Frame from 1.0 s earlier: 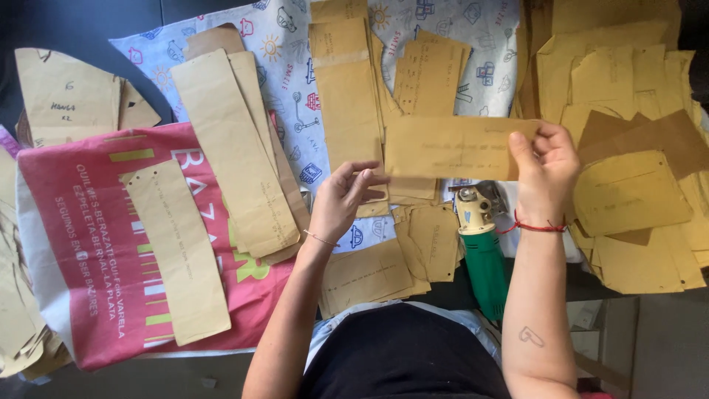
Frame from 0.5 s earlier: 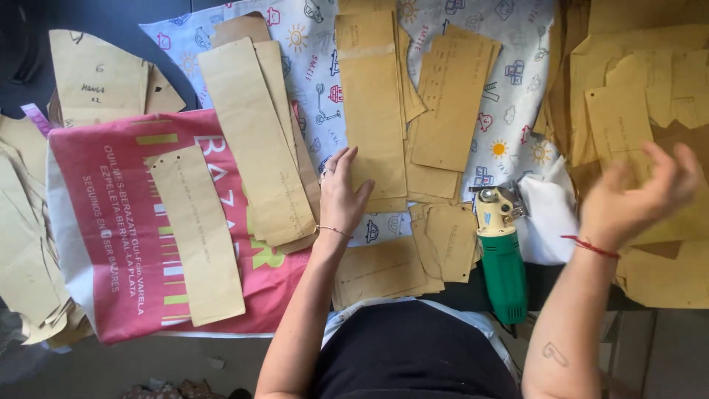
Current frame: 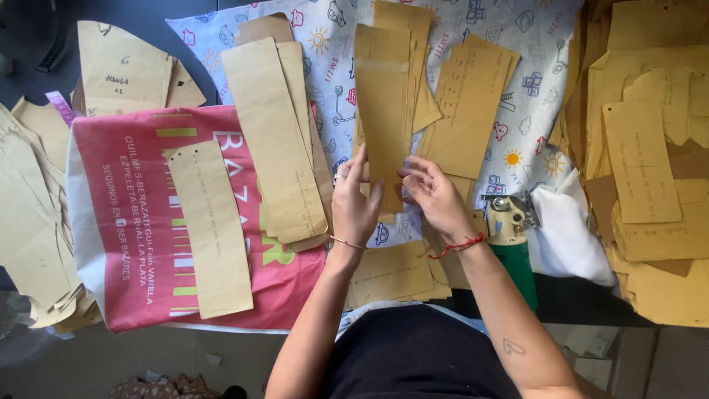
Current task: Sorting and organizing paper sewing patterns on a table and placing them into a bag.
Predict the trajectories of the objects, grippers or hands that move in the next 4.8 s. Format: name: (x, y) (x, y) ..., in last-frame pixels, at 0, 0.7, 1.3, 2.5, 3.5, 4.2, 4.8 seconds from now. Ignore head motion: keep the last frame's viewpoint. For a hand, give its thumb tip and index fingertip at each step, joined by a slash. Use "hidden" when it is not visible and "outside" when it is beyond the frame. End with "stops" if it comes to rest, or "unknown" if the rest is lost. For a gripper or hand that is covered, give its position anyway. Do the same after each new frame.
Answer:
taped paper pattern strip: (383, 116) (429, 128) (442, 125) (215, 232) stops
short wide tan pattern piece: hidden (393, 80) (393, 80) (393, 80) (463, 164) (439, 141) (445, 161)
left hand: (382, 186)/(366, 148) (379, 174)/(360, 137) (389, 150)/(354, 102) (378, 142)/(360, 115) (397, 135)/(356, 102) (436, 178)/(440, 180) (462, 234)/(456, 237)
right hand: (408, 180)/(411, 157) (451, 177)/(463, 153) (450, 183)/(460, 158) (411, 177)/(420, 146) (477, 166)/(480, 151) (459, 193)/(474, 160) (465, 184)/(476, 164)

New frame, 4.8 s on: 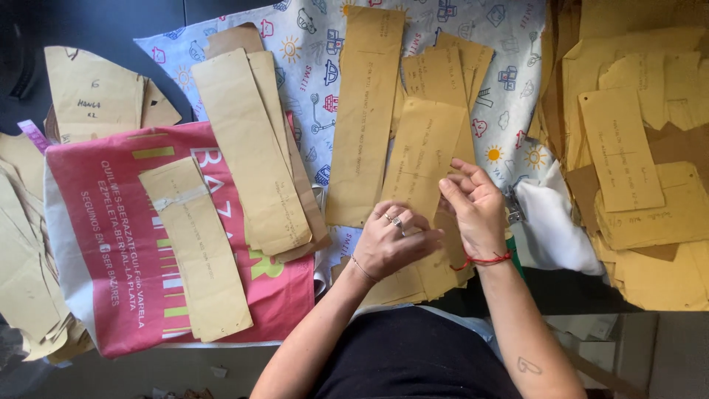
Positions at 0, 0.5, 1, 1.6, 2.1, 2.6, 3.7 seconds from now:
short wide tan pattern piece: (421, 161) (571, 137) hidden hidden hidden hidden hidden
long tan pattern strip: (366, 116) (366, 116) (370, 113) (669, 146) outside (657, 175) (657, 175)
small curved tan pattern piece: hidden (407, 109) (407, 109) (407, 109) (407, 109) (376, 83) (604, 178)
left hand: (441, 233)/(435, 236) (390, 192)/(389, 171) (358, 167)/(334, 122) (396, 166)/(399, 146) (399, 167)/(397, 138) (376, 157)/(369, 142) (420, 247)/(407, 212)
right hand: (444, 181)/(454, 160) (592, 158)/(604, 140) (464, 163)/(467, 140) (700, 153)/(708, 137) outside (473, 132)/(483, 101) (472, 237)/(472, 220)

